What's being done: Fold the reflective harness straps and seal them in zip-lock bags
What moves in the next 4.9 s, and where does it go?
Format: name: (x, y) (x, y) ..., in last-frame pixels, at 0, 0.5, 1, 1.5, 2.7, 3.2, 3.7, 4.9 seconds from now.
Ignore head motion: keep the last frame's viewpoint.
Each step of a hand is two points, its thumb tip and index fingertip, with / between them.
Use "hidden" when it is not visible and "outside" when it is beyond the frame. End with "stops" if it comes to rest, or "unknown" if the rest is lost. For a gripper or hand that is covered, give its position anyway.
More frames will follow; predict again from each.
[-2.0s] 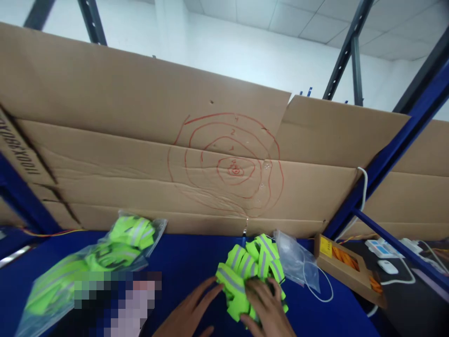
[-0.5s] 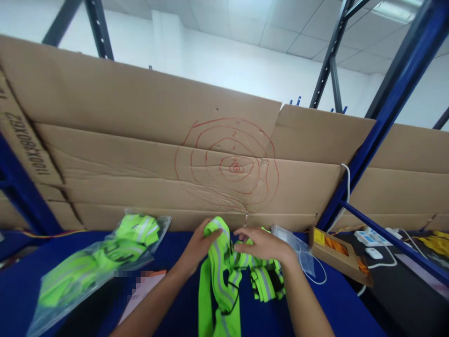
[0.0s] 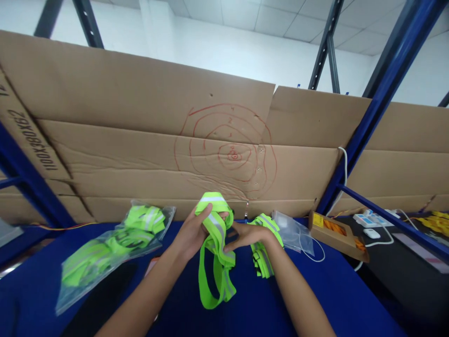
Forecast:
neon green reflective harness: (217, 245) (225, 236) (229, 240) (223, 234) (224, 250) (225, 259) (230, 255) (232, 242)
left hand: (216, 205)/(217, 202) (210, 205)/(222, 209) (225, 224)/(221, 197) (197, 201)/(208, 198) (205, 234)/(215, 225) (218, 258)/(229, 230) unknown
right hand: (224, 253)/(217, 228) (234, 206)/(231, 206) (235, 222)/(217, 221) (237, 231)/(230, 203) (238, 206)/(234, 207) (240, 232)/(232, 226) (254, 218)/(245, 225) (245, 209)/(239, 206)

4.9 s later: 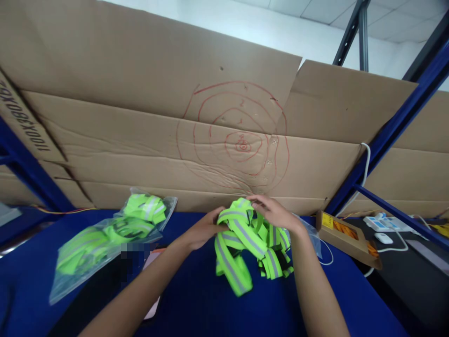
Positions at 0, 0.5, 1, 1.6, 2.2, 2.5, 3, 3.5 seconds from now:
neon green reflective harness: (237, 239) (231, 216) (223, 227) (228, 242) (234, 235) (235, 235) (233, 233) (223, 242)
left hand: (233, 230)/(234, 220) (227, 214)/(211, 196) (218, 205)/(218, 201) (216, 225)/(234, 205) (228, 218)/(231, 198) (223, 217)/(229, 199) (213, 207)/(215, 200) (222, 216)/(222, 205)
right hand: (252, 205)/(246, 200) (240, 227)/(233, 197) (247, 207)/(240, 190) (224, 233)/(221, 206) (244, 221)/(232, 202) (250, 223)/(234, 204) (253, 229)/(243, 206) (228, 221)/(226, 191)

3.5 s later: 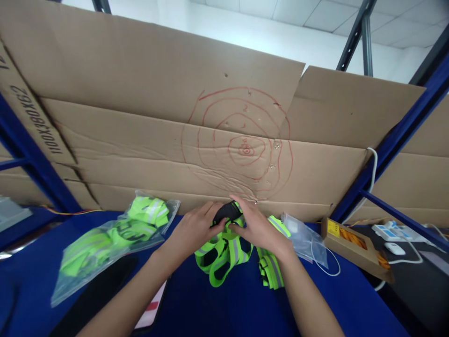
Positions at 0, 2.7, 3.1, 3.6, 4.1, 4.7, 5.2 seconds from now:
neon green reflective harness: (224, 247) (223, 234) (225, 240) (221, 243) (223, 238) (234, 245) (238, 232)
left hand: (224, 221)/(225, 209) (88, 174)/(70, 188) (118, 174)/(98, 177) (202, 199)/(195, 193) unknown
right hand: (231, 226)/(229, 195) (332, 194)/(338, 197) (316, 192)/(322, 191) (225, 224)/(228, 190) (214, 241)/(213, 215) (244, 203)/(239, 206) (242, 211)/(241, 196)

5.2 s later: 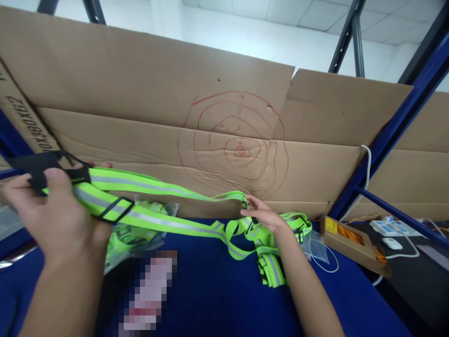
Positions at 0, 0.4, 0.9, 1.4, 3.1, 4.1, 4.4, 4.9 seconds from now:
neon green reflective harness: (235, 232) (218, 252) (229, 245) (231, 236) (220, 249) (217, 242) (213, 242) (217, 233)
left hand: (69, 171)/(37, 174) (109, 172)/(97, 173) unknown
right hand: (239, 211)/(239, 196) (226, 238)/(227, 234) (244, 239)/(246, 237) (253, 225)/(254, 227) (298, 227)/(291, 221) (327, 187)/(330, 181) (324, 185)/(325, 181) (324, 188)/(327, 182)

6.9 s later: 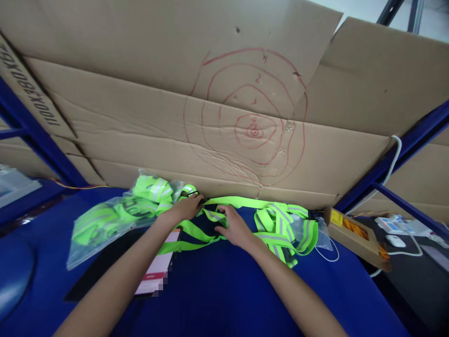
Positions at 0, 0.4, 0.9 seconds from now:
left hand: (201, 207)/(205, 201) (203, 208)/(203, 204) (169, 158)/(177, 159)
right hand: (221, 228)/(216, 209) (236, 227)/(220, 219) (238, 249)/(229, 233)

